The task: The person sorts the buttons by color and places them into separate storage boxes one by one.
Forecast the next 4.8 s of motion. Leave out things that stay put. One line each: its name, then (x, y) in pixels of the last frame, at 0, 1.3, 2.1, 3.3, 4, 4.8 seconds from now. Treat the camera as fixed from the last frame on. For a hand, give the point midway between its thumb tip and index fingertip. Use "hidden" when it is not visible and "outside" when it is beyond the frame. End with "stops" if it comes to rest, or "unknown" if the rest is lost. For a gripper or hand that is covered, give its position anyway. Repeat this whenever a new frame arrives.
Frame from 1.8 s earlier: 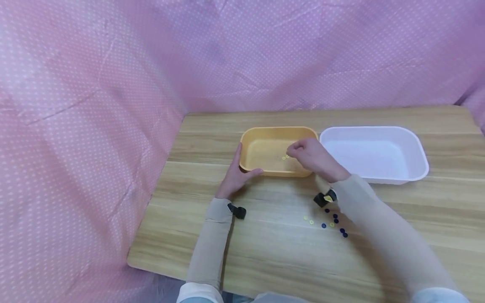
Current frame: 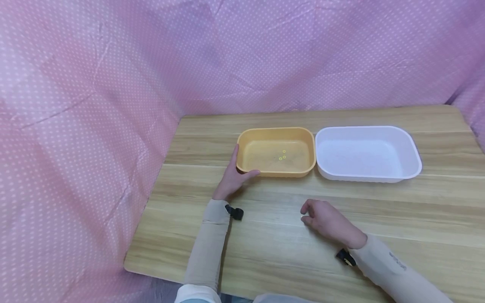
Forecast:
small yellow button: hidden hidden hidden (306, 193) (305, 176) (299, 156)
right hand: (302, 219) (306, 222) (306, 220) (307, 193) (306, 176) (307, 159)

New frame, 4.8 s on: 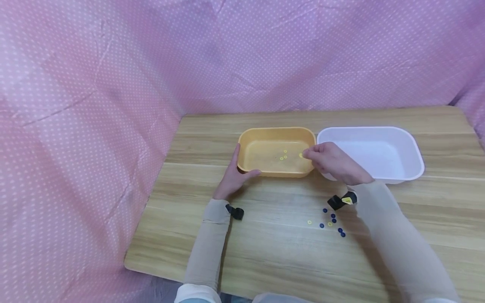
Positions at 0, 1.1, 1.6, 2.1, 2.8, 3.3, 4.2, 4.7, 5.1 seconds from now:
small yellow button: (301, 156) (290, 152) (284, 154) (283, 157) hidden hidden hidden (286, 163) (286, 163)
right hand: (308, 159) (294, 156) (290, 156) (289, 159) (289, 161) (289, 162) (289, 160) (292, 158) (314, 161)

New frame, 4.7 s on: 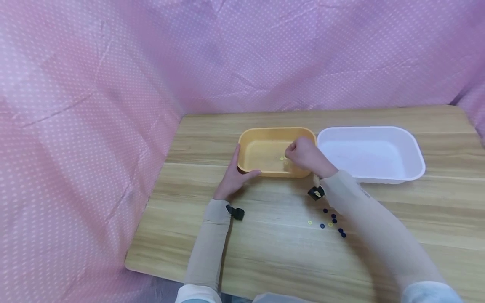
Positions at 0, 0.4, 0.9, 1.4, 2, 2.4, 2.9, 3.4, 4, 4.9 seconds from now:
small yellow button: (330, 225) (330, 225) (330, 225) (330, 225) (330, 225) (330, 225) hidden hidden (315, 211) (312, 199)
right hand: (292, 158) (314, 161) (329, 197) (334, 225) (331, 224) (329, 221) (319, 220) (323, 221) (321, 214) (319, 203)

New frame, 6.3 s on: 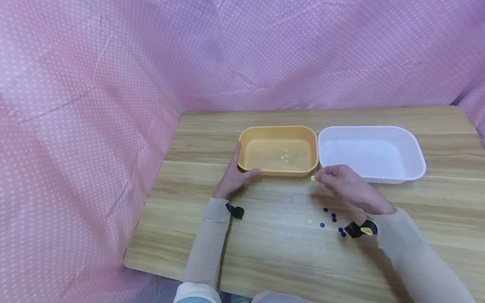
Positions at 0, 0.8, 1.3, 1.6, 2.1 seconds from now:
small yellow button: (313, 178) (308, 163) (305, 156) (304, 155) (302, 151)
right hand: (318, 181) (311, 165) (308, 158) (308, 158) (307, 154)

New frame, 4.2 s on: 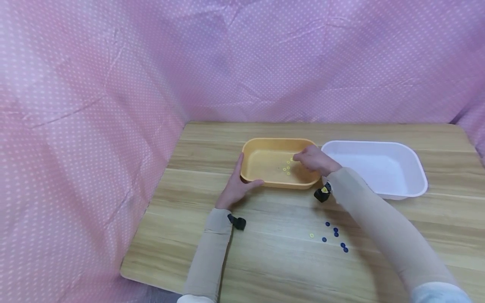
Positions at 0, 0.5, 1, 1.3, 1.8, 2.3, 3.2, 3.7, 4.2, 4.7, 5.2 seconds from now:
right hand: (299, 161) (293, 160) (295, 160) (295, 161) (294, 161) (295, 162) (302, 162) (306, 173) (310, 207) (312, 231) (311, 237)

